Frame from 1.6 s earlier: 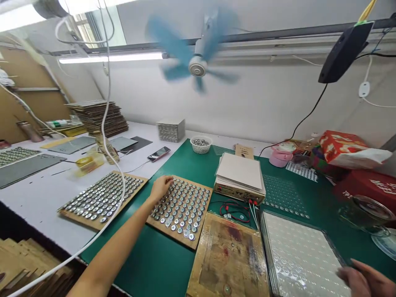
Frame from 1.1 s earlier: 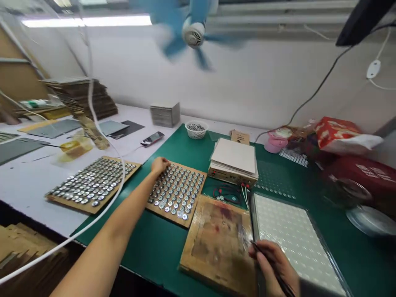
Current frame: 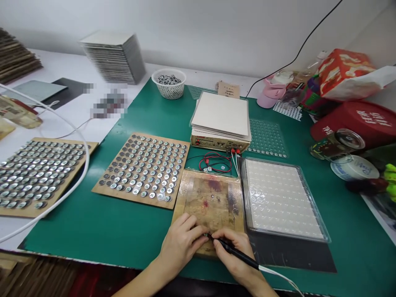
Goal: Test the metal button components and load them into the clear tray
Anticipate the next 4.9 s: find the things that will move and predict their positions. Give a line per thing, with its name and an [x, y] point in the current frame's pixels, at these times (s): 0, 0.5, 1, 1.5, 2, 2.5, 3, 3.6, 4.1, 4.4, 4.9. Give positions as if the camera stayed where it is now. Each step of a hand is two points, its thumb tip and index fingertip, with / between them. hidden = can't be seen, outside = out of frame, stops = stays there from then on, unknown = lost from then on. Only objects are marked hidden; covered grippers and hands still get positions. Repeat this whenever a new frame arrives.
black probe pen with white cable: [235, 252] [235, 250] [215, 259] [258, 167] [236, 252] [234, 250] [261, 209] [258, 166] [263, 162] [283, 179] [234, 250]
left hand: [207, 234]/[207, 233] [161, 179]/[161, 181] [137, 144]/[138, 142] [146, 140]/[140, 145] [205, 234]/[209, 235] [191, 208]/[192, 210] [143, 139]/[143, 140] [194, 213]/[195, 216] [206, 229]/[207, 229] [207, 231]/[209, 226] [206, 233]/[208, 231]
right hand: [216, 239]/[211, 244] [213, 236]/[214, 246] [214, 245]/[198, 238] [258, 159]/[251, 161] [216, 239]/[211, 244] [216, 236]/[212, 244] [244, 199]/[235, 193] [251, 163]/[249, 160] [254, 161]/[251, 157] [260, 169]/[254, 165] [215, 239]/[210, 241]

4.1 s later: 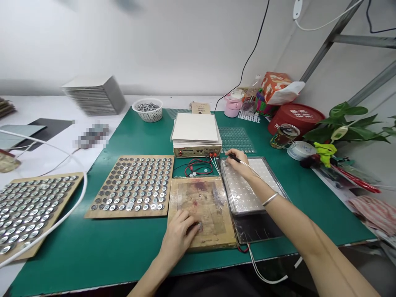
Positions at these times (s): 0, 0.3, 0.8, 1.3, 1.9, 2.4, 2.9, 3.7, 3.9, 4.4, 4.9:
black probe pen with white cable: [235, 158] [245, 166] [224, 234] [224, 234] [236, 170] [238, 206] [224, 234] [226, 236] [238, 175] [233, 227] [223, 240]
left hand: [198, 223]/[200, 224] [199, 225]/[201, 221] [198, 227]/[201, 226] [188, 215]/[190, 216] [127, 166]/[124, 168] [197, 227]/[196, 231] [199, 227]/[200, 226] [124, 171]/[124, 172] [126, 169]/[122, 172] [201, 229]/[199, 231] [202, 229]/[199, 230]
right hand: [228, 159]/[225, 157] [228, 162]/[225, 161] [207, 230]/[203, 233] [207, 228]/[202, 232] [229, 172]/[225, 170] [220, 192]/[217, 189] [207, 228]/[203, 233] [216, 211]/[206, 213] [231, 174]/[226, 173] [215, 211]/[211, 210] [205, 229]/[204, 237]

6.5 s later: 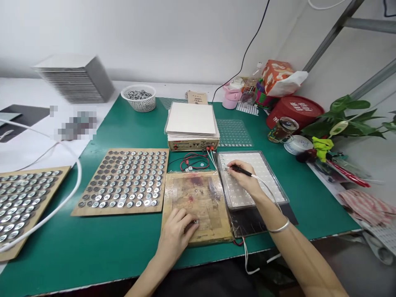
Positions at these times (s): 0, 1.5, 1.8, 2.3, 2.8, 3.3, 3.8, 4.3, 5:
black probe pen with white cable: [241, 171] [208, 238] [233, 211] [241, 206] [218, 232] [218, 233] [217, 235] [206, 244] [239, 217]
small round metal button: hidden hidden hidden hidden hidden hidden hidden [103, 202] [194, 221]
left hand: [197, 221]/[197, 221] [105, 177]/[106, 176] [110, 175]/[108, 177] [177, 211]/[175, 215] [196, 222]/[197, 221] [117, 191]/[117, 189] [103, 190]/[102, 189] [121, 191]/[119, 194] [194, 222]/[193, 221]
right hand: [231, 168]/[228, 167] [201, 227]/[189, 225] [222, 198]/[213, 195] [223, 192]/[218, 187] [202, 224]/[198, 230] [200, 223]/[200, 231] [200, 224]/[199, 232] [202, 228]/[188, 224] [219, 201]/[215, 196]

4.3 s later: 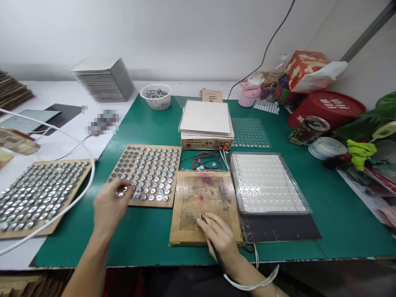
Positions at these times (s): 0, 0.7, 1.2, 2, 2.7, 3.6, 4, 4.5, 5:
black probe pen with white cable: [214, 247] [251, 224] [227, 233] [213, 244] [259, 198] [232, 236] [229, 235] [218, 247] [256, 217]
small round metal button: [121, 194] [203, 222] [203, 223] hidden hidden hidden hidden hidden hidden
left hand: [136, 186]/[134, 188] [203, 223]/[202, 221] [204, 223]/[206, 220] [124, 177]/[125, 177] [184, 211]/[184, 212] [204, 223]/[204, 221] [205, 224]/[205, 222] [114, 192]/[112, 192] [130, 193]/[128, 195]
right hand: [211, 230]/[196, 224] [230, 205]/[226, 199] [211, 225]/[207, 229] [211, 228]/[197, 224] [247, 188]/[243, 185] [212, 227]/[207, 229] [210, 225]/[206, 229] [215, 225]/[202, 223] [246, 199]/[241, 196]

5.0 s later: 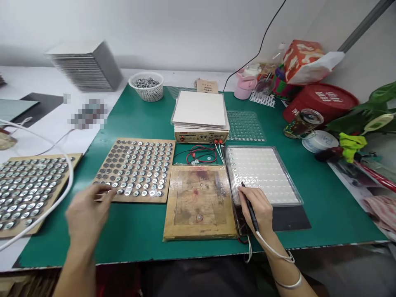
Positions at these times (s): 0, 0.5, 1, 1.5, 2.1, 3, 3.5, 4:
black probe pen with white cable: [250, 209] [225, 229] [225, 235] [257, 221] [237, 236] [227, 227] [226, 223] [212, 241]
small round metal button: hidden [200, 215] [199, 212] [220, 217] hidden hidden hidden hidden
left hand: [120, 188]/[117, 191] [198, 217]/[197, 217] [150, 193]/[151, 192] [107, 184]/[107, 185] [191, 214]/[191, 216] [199, 217]/[201, 213] [176, 202]/[178, 202] [110, 190]/[108, 190]
right hand: [241, 191]/[236, 188] [206, 221]/[200, 223] [205, 217]/[198, 217] [243, 206]/[234, 201] [231, 212]/[220, 205] [208, 219]/[203, 222] [206, 217]/[205, 224] [206, 223]/[194, 219]

